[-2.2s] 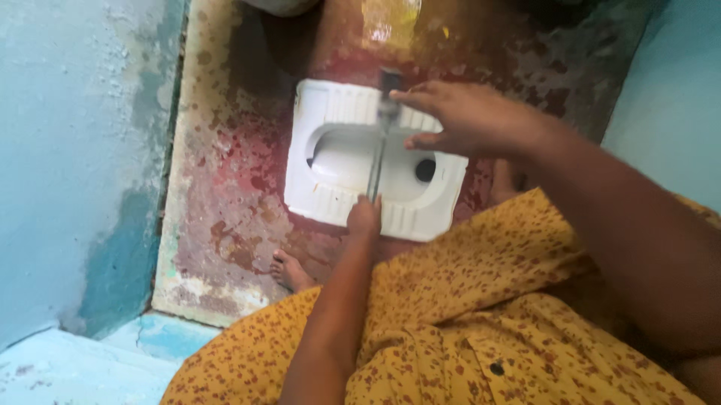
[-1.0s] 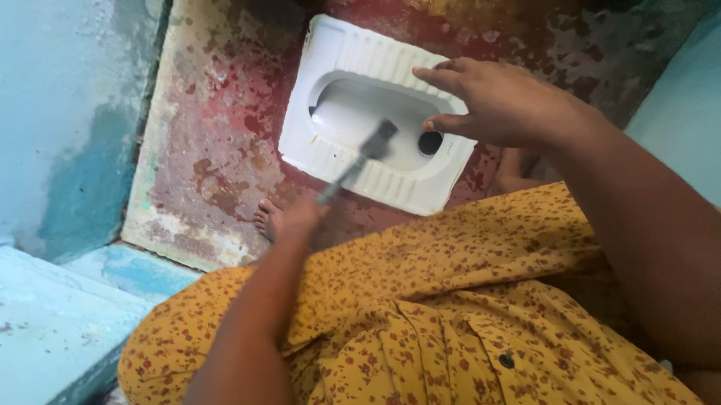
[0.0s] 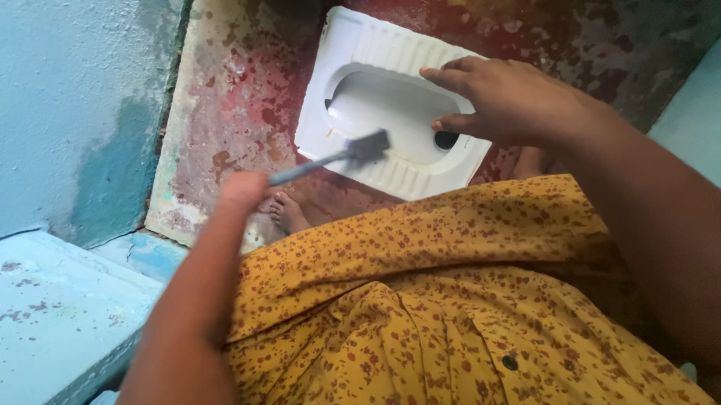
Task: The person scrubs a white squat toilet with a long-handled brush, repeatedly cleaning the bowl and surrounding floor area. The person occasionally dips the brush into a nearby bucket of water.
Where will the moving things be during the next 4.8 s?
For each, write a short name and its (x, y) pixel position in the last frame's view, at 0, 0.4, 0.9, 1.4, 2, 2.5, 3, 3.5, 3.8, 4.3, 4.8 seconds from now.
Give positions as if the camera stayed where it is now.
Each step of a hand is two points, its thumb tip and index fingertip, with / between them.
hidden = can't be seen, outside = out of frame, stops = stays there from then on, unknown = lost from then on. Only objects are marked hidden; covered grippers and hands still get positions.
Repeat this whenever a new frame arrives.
long-handled grey-blue toilet brush: (315, 165) (269, 176) (265, 146) (296, 157) (313, 169) (384, 187) (391, 184) (381, 170) (331, 142) (360, 147) (405, 169)
left hand: (268, 192)/(261, 195) (229, 203)/(217, 198) (243, 193)/(227, 183) (273, 198)/(259, 205) (271, 201)/(260, 204) (335, 222)/(322, 219) (356, 207)/(342, 210) (360, 199)/(347, 204) (329, 181)/(317, 190) (358, 175)/(342, 183) (392, 193)/(379, 205)
right hand: (436, 131)/(429, 72) (438, 130)/(431, 71) (423, 146)/(398, 72) (425, 143)/(405, 69) (432, 142)/(414, 69) (427, 146)/(407, 77) (427, 143)/(410, 73) (426, 144)/(405, 76) (429, 147)/(409, 74) (436, 146)/(418, 78) (423, 153)/(406, 94)

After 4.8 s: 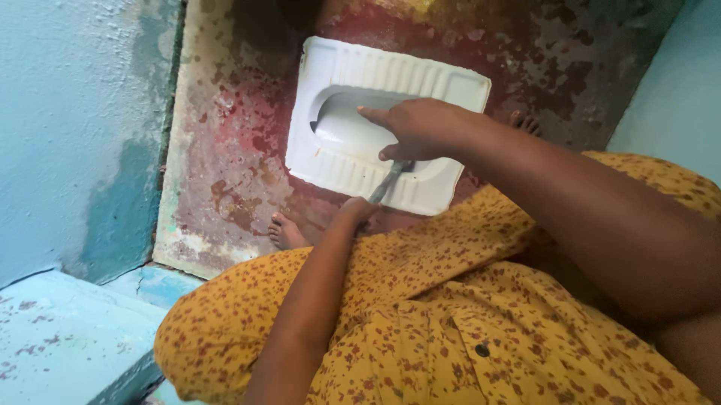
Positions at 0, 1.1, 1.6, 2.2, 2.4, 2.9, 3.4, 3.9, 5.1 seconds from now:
long-handled grey-blue toilet brush: (389, 180) (388, 167) (375, 162) (393, 114) (393, 120) (411, 124) (388, 171) (329, 159) (385, 157)
left hand: (379, 204)/(368, 217) (379, 280)/(379, 269) (392, 247)/(393, 241) (406, 223)/(405, 214) (406, 223)/(407, 214) (403, 225)/(406, 217) (402, 223)/(405, 216) (397, 226)/(396, 222) (393, 221)/(392, 218)
right hand: (390, 160)/(370, 109) (411, 174)/(417, 172) (397, 166)/(409, 157) (429, 116)/(437, 108) (434, 117)/(433, 115) (459, 141)/(445, 122) (394, 188)/(404, 168) (358, 188)/(359, 165) (413, 178)/(413, 155)

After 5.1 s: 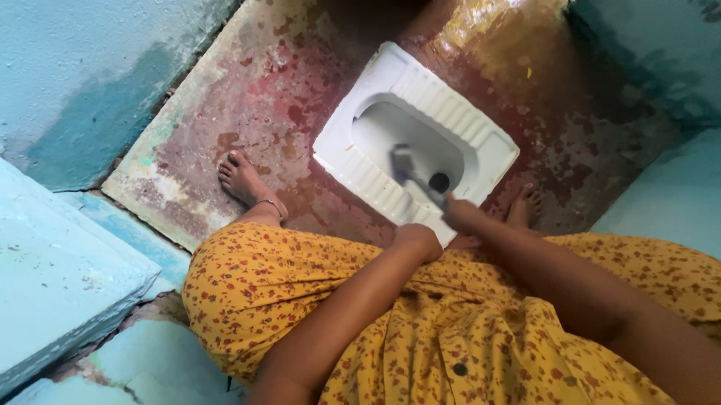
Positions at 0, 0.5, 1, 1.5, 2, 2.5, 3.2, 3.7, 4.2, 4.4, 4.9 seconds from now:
long-handled grey-blue toilet brush: (426, 188) (452, 192) (457, 179) (434, 180) (417, 186) (384, 177) (407, 148) (407, 141) (488, 124) (503, 124) (511, 157)
right hand: (444, 219)/(451, 200) (465, 205)/(464, 204) (470, 184)/(474, 182) (433, 176)/(437, 183) (437, 215)/(442, 205) (426, 221)/(420, 196) (445, 189)/(435, 162) (447, 186)/(438, 158) (528, 163)/(529, 175) (534, 159)/(538, 169) (568, 187)/(565, 188)

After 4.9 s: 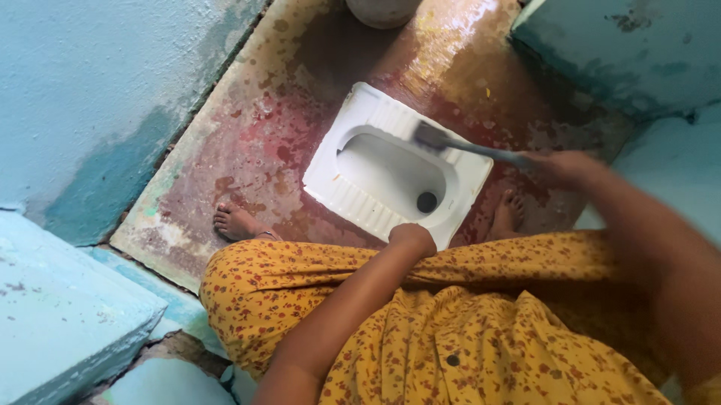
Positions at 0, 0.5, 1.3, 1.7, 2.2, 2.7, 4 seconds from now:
long-handled grey-blue toilet brush: (479, 150) (513, 153) (493, 173) (468, 206) (424, 215) (390, 198) (420, 127)
left hand: (424, 248)/(419, 245) (424, 251)/(420, 249) (440, 250)/(408, 248) (415, 240)/(406, 241) (425, 244)/(408, 240) (419, 243)/(406, 241) (413, 218)/(406, 223)
right hand: (534, 165)/(532, 168) (574, 183)/(553, 162) (548, 172)/(527, 167) (515, 212)/(501, 214) (477, 232)/(456, 213) (436, 213)/(417, 195) (436, 177)/(434, 153)

